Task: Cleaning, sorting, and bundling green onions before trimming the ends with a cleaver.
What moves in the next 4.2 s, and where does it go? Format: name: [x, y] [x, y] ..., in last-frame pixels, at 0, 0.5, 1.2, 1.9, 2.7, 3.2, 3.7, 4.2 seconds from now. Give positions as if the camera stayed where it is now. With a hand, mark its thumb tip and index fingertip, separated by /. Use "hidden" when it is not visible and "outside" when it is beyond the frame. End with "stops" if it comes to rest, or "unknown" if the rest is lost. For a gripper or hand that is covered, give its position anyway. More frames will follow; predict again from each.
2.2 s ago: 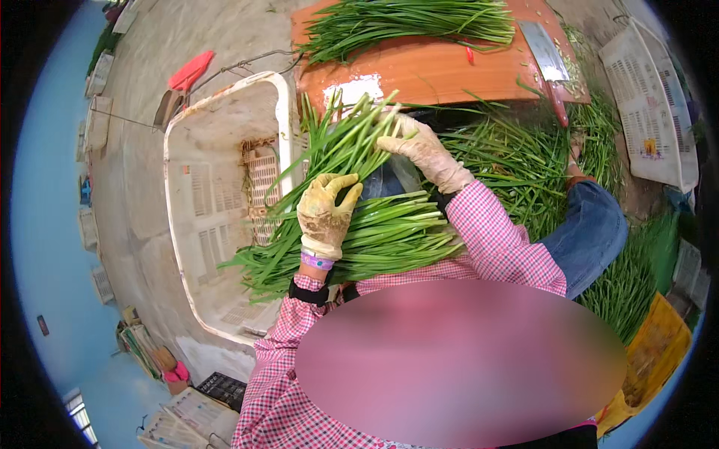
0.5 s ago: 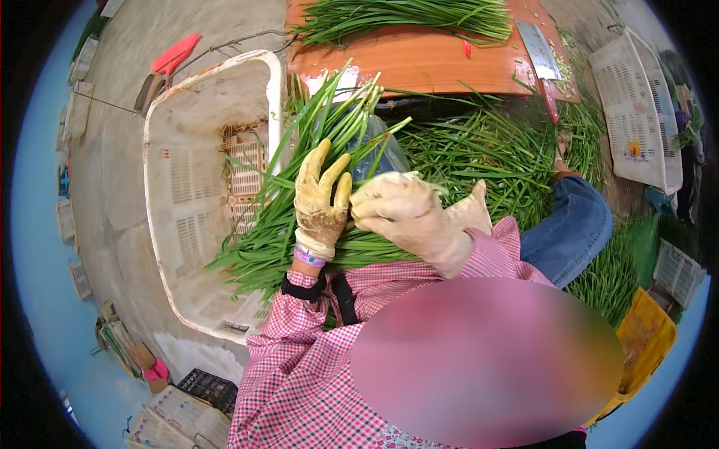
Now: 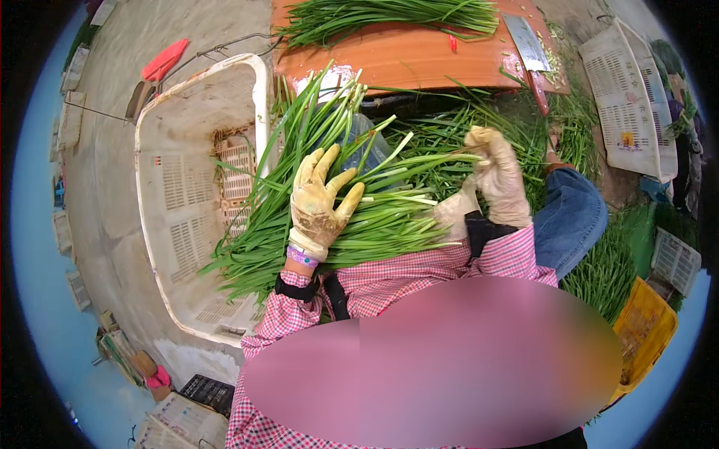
left hand: [359, 189]/[350, 175] [353, 186]/[343, 180] [353, 186]/[342, 181] [352, 185]/[341, 179] [352, 184]/[341, 179] [359, 218]/[352, 192] [341, 178]/[339, 163] [341, 171]/[335, 160]
right hand: [493, 135]/[477, 132] [526, 124]/[514, 111] [431, 152]/[430, 145] [444, 158]/[445, 145] [479, 139]/[481, 137] [427, 132]/[427, 115] [363, 150]/[366, 143] [373, 164]/[375, 159]

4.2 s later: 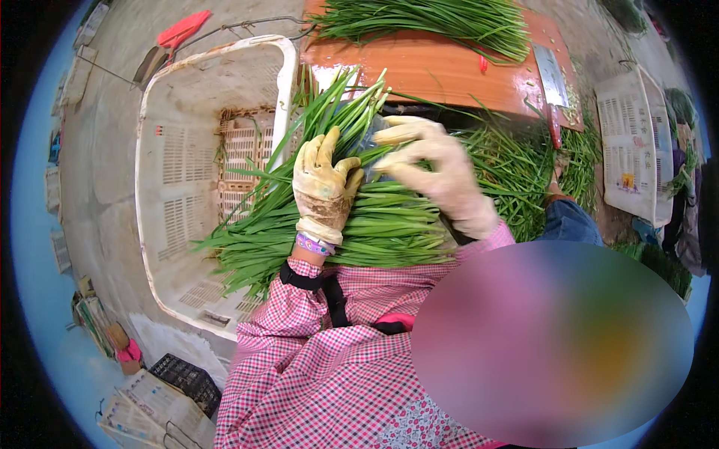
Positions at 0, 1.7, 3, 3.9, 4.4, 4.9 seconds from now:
left hand: [356, 171]/[352, 160] [355, 176]/[351, 169] [354, 194]/[354, 182] [332, 201]/[331, 192] [356, 202]/[352, 196] [347, 147]/[337, 127]
right hand: [396, 171]/[397, 166] [395, 150]/[391, 139] [459, 152]/[457, 133] [382, 201]/[377, 190] [383, 192]/[385, 187] [395, 109]/[387, 104]

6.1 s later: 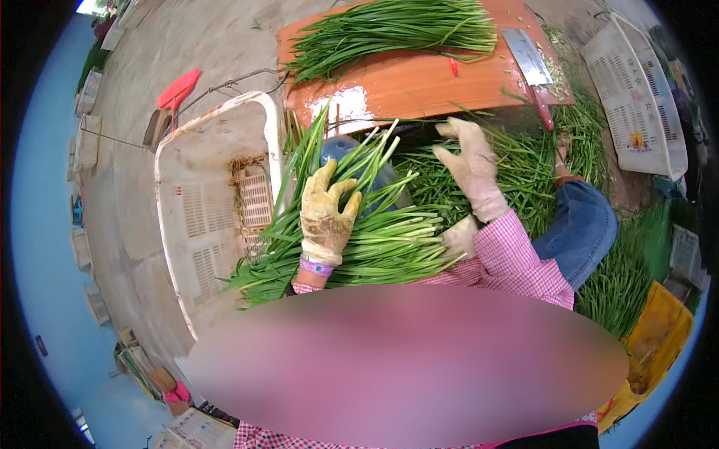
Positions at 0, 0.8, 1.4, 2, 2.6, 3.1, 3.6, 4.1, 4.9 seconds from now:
left hand: [355, 197]/[349, 183] [329, 169]/[299, 153] [352, 195]/[340, 188] [350, 194]/[335, 188] [357, 218]/[353, 202] [359, 218]/[358, 203] [362, 218]/[362, 203] [367, 220]/[366, 207] [319, 144]/[307, 141]
right hand: [439, 150]/[448, 127] [369, 141]/[369, 118] [410, 158]/[421, 132] [461, 149]/[468, 137] [459, 140]/[462, 144] [408, 177]/[406, 178] [479, 148]/[478, 139] [457, 167]/[460, 165] [387, 208]/[379, 185]

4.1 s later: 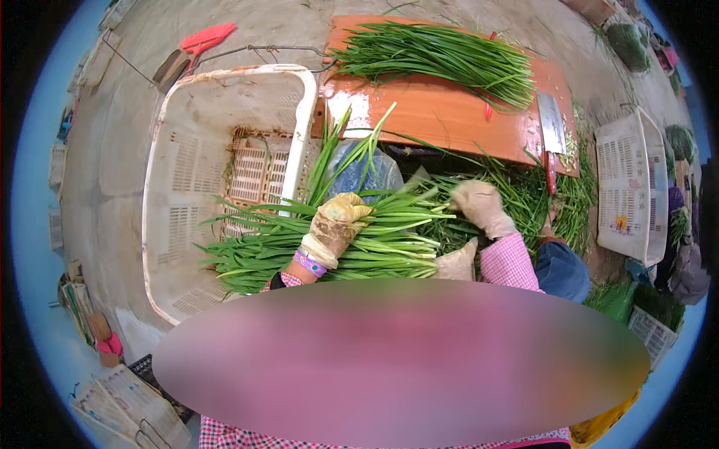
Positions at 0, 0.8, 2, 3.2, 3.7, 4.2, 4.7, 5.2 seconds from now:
bunch of green onions: [331, 239] [331, 231] [359, 236] [363, 240] [364, 235] [360, 240] [356, 247] [350, 248]
left hand: [366, 226]/[370, 213] [336, 139]/[324, 133] [380, 164]/[380, 164] [385, 187]/[392, 187] [387, 189]/[394, 160] [389, 227]/[399, 187] [390, 236]/[401, 213] [389, 235]/[398, 216]
right hand: [459, 202]/[462, 200] [389, 221]/[389, 196] [437, 165]/[438, 144] [446, 200]/[449, 190] [451, 164]/[441, 159] [431, 214]/[438, 212] [432, 196]/[440, 198] [442, 194]/[427, 194]

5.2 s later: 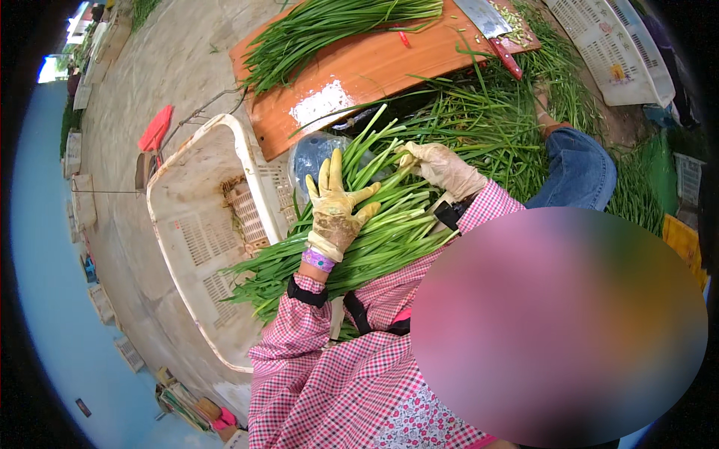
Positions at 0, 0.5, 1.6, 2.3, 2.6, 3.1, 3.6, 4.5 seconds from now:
bunch of green onions: [348, 238] [350, 236] [348, 237] [347, 242] [345, 242] [350, 238] [338, 251] [175, 214]
left hand: [376, 208]/[375, 186] [373, 206]/[372, 185] [372, 205]/[367, 175] [376, 208]/[368, 178] [379, 209]/[370, 179] [375, 209]/[368, 180] [339, 304]/[346, 302] [296, 246]/[301, 223]
right hand: [408, 141]/[396, 150] [529, 113]/[530, 114] [484, 130]/[495, 119] [394, 184]/[387, 177] [435, 154]/[427, 161] [385, 132]/[373, 112] [385, 244]/[376, 198] [338, 258]/[271, 172]

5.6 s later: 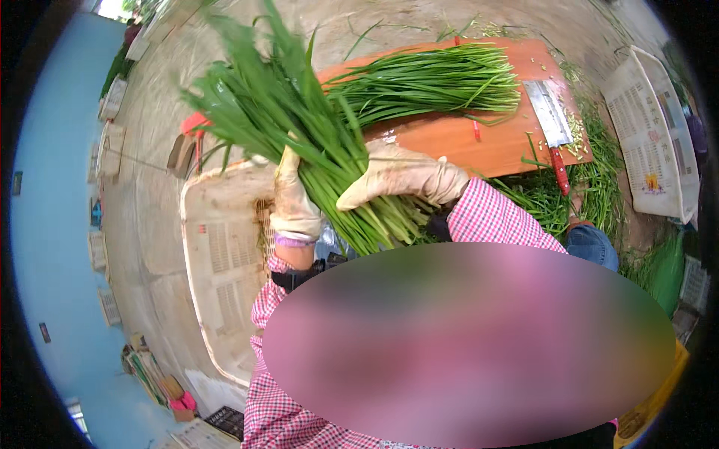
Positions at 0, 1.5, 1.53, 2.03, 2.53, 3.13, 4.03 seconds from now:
bunch of green onions: [315, 152] [346, 247] [347, 251] [337, 251] [325, 259] [347, 243] [340, 243]
left hand: [289, 141]/[311, 123] [350, 261]/[361, 240] [346, 259]/[361, 235] [337, 259]/[342, 217] [329, 264]/[329, 219] [305, 239]/[319, 212] [292, 264]/[313, 218]
right hand: [346, 206]/[328, 185] [368, 293]/[361, 278] [366, 291]/[360, 279] [380, 273]/[384, 247] [381, 295]/[381, 276] [489, 272]/[490, 242] [401, 322]/[426, 281]

